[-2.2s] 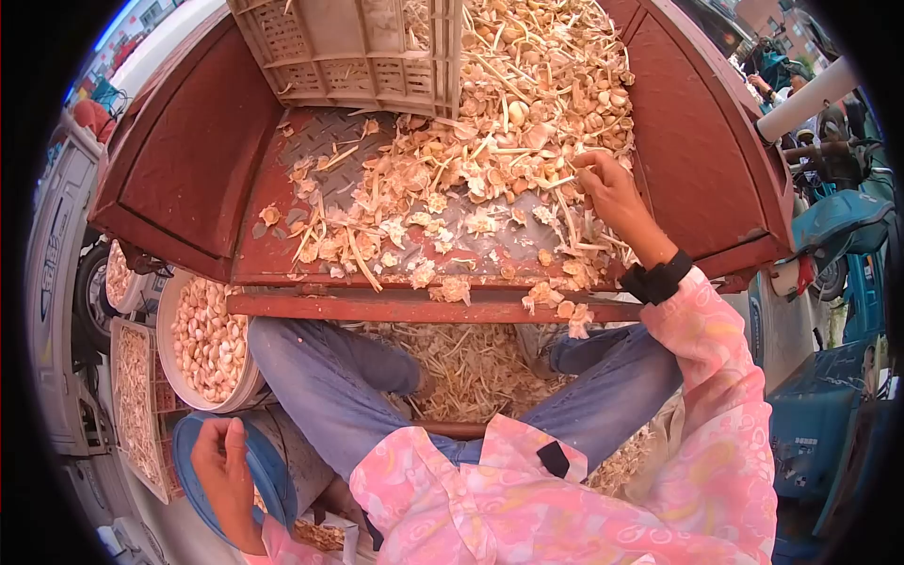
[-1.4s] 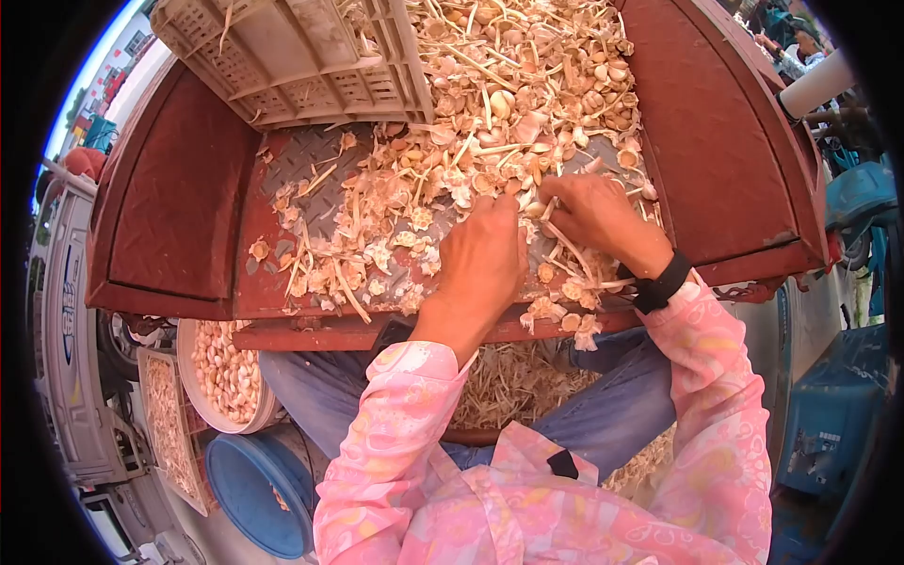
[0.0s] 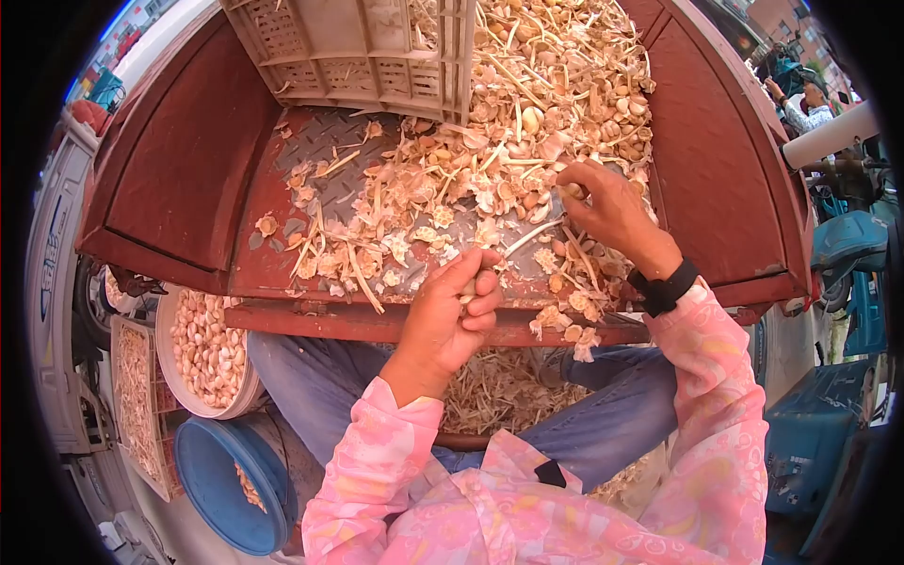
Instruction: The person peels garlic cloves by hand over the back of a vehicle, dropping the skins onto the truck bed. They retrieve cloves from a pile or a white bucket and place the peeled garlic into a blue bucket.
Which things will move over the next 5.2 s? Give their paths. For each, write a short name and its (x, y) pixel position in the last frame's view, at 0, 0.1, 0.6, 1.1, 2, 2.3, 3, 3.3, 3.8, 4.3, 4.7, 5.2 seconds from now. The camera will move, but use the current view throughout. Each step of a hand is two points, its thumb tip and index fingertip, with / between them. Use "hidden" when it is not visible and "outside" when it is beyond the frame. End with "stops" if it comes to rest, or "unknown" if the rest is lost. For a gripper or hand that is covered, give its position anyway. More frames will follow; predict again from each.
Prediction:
small handful of garlic cloves: (468, 292) (448, 302) (427, 336) (369, 376) hidden hidden hidden hidden hidden hidden hidden hidden
garlic clove: hidden hidden hidden hidden hidden hidden (606, 222) (585, 226) (508, 279) hidden hidden hidden
pair of garlic cloves: hidden hidden hidden hidden hidden hidden hidden hidden hidden (499, 335) (349, 467) hidden
left hand: (468, 248)/(490, 257) (445, 255)/(471, 265) (369, 295)/(441, 290) (302, 341)/(380, 340) (390, 354)/(397, 337) (589, 243)/(594, 236) (603, 231)/(598, 225) (587, 220)/(585, 222) (490, 267)/(516, 272) (214, 461)/(205, 454) (320, 441)/(347, 440) (278, 553)/(281, 554)
right hand: (574, 195)/(568, 180) (576, 194)/(571, 174) (459, 362)/(447, 344) (501, 424)/(505, 415) (613, 235)/(608, 221) (609, 224)/(611, 219) (626, 224)/(628, 220) (605, 227)/(608, 224) (598, 259)/(594, 246) (498, 271)/(464, 313) (333, 495)/(322, 473) (406, 428)/(409, 427)

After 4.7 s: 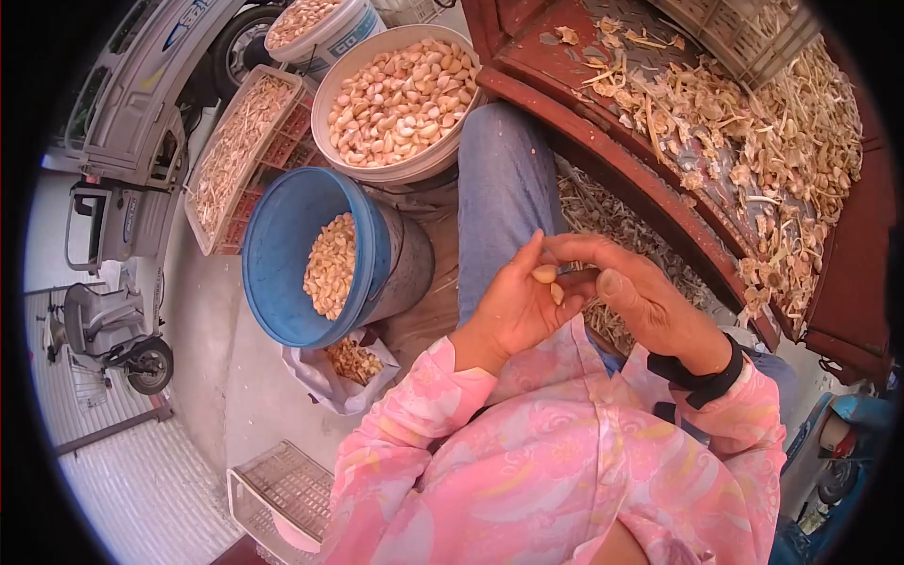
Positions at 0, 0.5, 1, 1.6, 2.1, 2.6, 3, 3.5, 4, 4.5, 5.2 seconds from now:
left hand: (534, 235)/(575, 248) (308, 355)/(306, 358) (764, 217)/(770, 204) (762, 227)/(763, 217) (780, 236)/(780, 228) unknown
right hand: (609, 275)/(563, 257) (669, 262)/(660, 267) (801, 258)/(803, 251) (806, 261)/(808, 258) (799, 252)/(803, 254) (802, 241)/(804, 241) (793, 236)/(798, 238) (799, 228)/(801, 217) (790, 218)/(789, 201) (781, 208)/(778, 197) (787, 200)/(788, 196)

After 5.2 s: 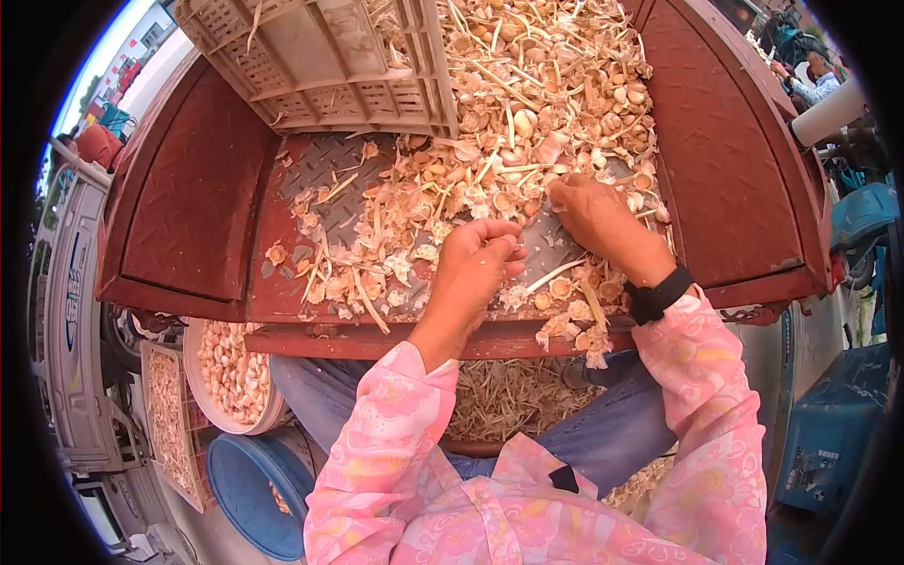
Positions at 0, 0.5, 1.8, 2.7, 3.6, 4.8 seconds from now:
unpeeled garlic clove: (528, 255) (522, 264) (513, 397) hidden hidden hidden
left hand: (514, 230)/(518, 231) (515, 249)/(538, 257) (494, 395)/(552, 381) (526, 251)/(513, 236) (591, 563)/(633, 550) outside
right hand: (565, 206)/(564, 200) (546, 212)/(537, 196) (540, 229)/(542, 224) (561, 236)/(550, 224) (522, 248)/(527, 238) (557, 225)/(564, 235)

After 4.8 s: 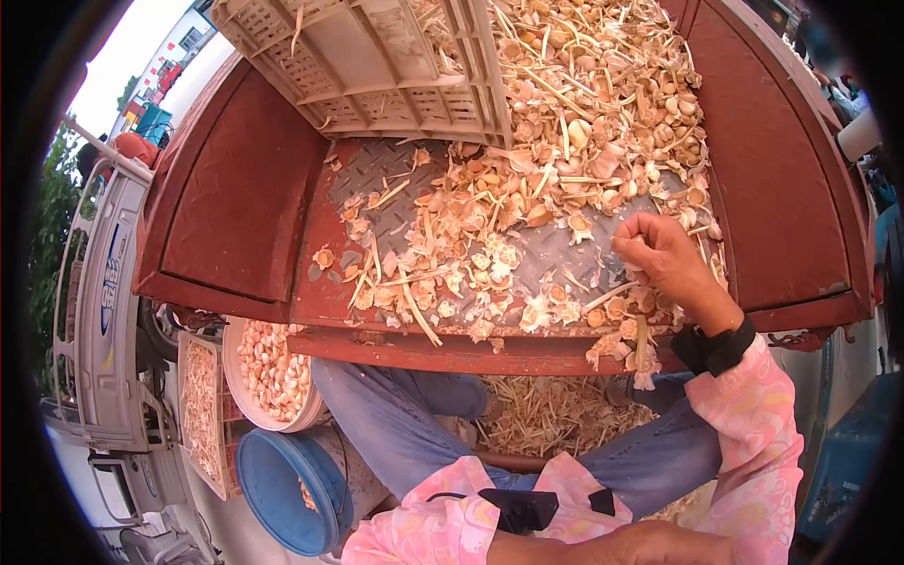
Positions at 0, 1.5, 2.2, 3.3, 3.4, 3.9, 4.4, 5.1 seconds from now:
garlic clove with thin stem: hidden hidden (583, 287) (566, 294) (564, 295) (567, 289) (561, 293) (560, 343)
left hand: outside (259, 337)/(260, 321) (578, 288)/(577, 278) (564, 298)/(566, 290) (563, 296)/(563, 290) (568, 293)/(563, 293) (548, 288)/(568, 287) (557, 301)/(580, 306)
right hand: (613, 241)/(619, 252) (661, 242)/(657, 226) (594, 302)/(587, 264) (576, 307)/(572, 277) (575, 310)/(568, 283) (580, 306)/(569, 284) (587, 288)/(588, 280) (600, 263)/(595, 260)

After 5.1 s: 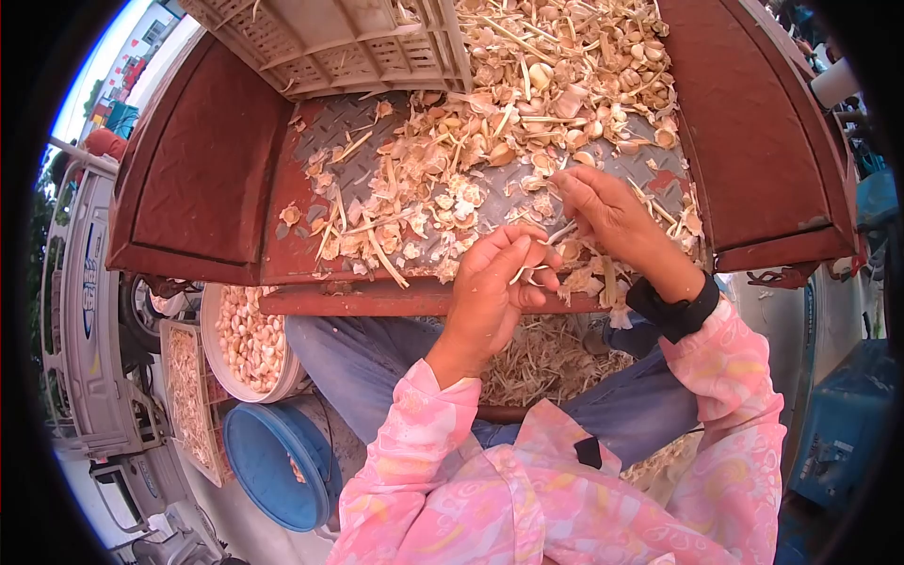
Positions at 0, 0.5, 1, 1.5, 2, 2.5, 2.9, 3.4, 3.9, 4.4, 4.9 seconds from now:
garlic clove with thin stem: (527, 273) (529, 265) (532, 258) (537, 236) (577, 276) (571, 270) (566, 266) (561, 262) (488, 294) (345, 354) hidden
left hand: (520, 229)/(545, 235) (527, 223)/(545, 222) (521, 228)/(543, 219) (531, 228)/(538, 220) (556, 263)/(587, 262) outside (611, 501)/(657, 500) (543, 252)/(566, 240) outside (308, 342)/(336, 321) (243, 306)/(236, 289)
right hand: (564, 194)/(559, 192) (547, 233)/(520, 190) (596, 168)/(589, 157) (565, 252)/(572, 236) (605, 182)/(611, 181) (595, 178)/(600, 172) (600, 188)/(603, 174) (587, 203)/(586, 196) (592, 196)/(591, 184) (665, 126)/(658, 124) (626, 143)/(605, 127)

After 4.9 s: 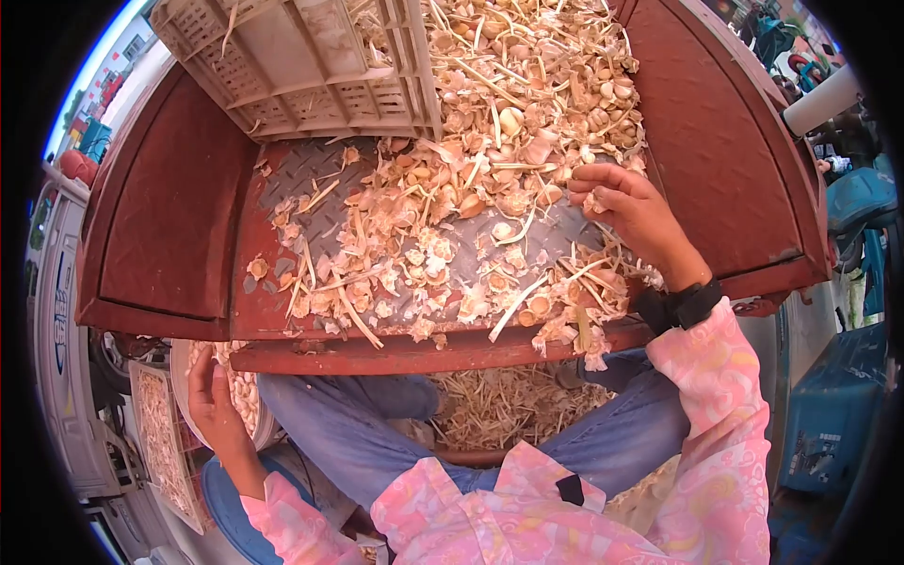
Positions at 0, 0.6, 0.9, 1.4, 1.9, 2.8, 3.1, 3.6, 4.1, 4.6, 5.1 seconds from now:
yellowish garlic cloves: hidden hidden hidden hidden (453, 308) (454, 292) (436, 314) (440, 330) (444, 315) (437, 298) (475, 298)
left hand: (216, 366)/(207, 346) (517, 291)/(521, 281) (482, 258)/(525, 258) (501, 262)/(500, 240) (430, 293)/(466, 277) (441, 288)/(455, 269) (416, 289)/(436, 280) (423, 299)/(435, 286) (418, 272)/(458, 269) (394, 270)/(448, 265) (443, 270)/(478, 259)
right hand: (597, 191)/(576, 175) (569, 243)/(543, 214) (551, 221)/(512, 218) (542, 217)/(523, 194) (505, 249)/(495, 237) (508, 232)/(503, 227) (505, 223)/(499, 208) (520, 216)/(515, 203) (520, 222)/(504, 212) (508, 229)/(493, 213) (486, 292)/(480, 273)

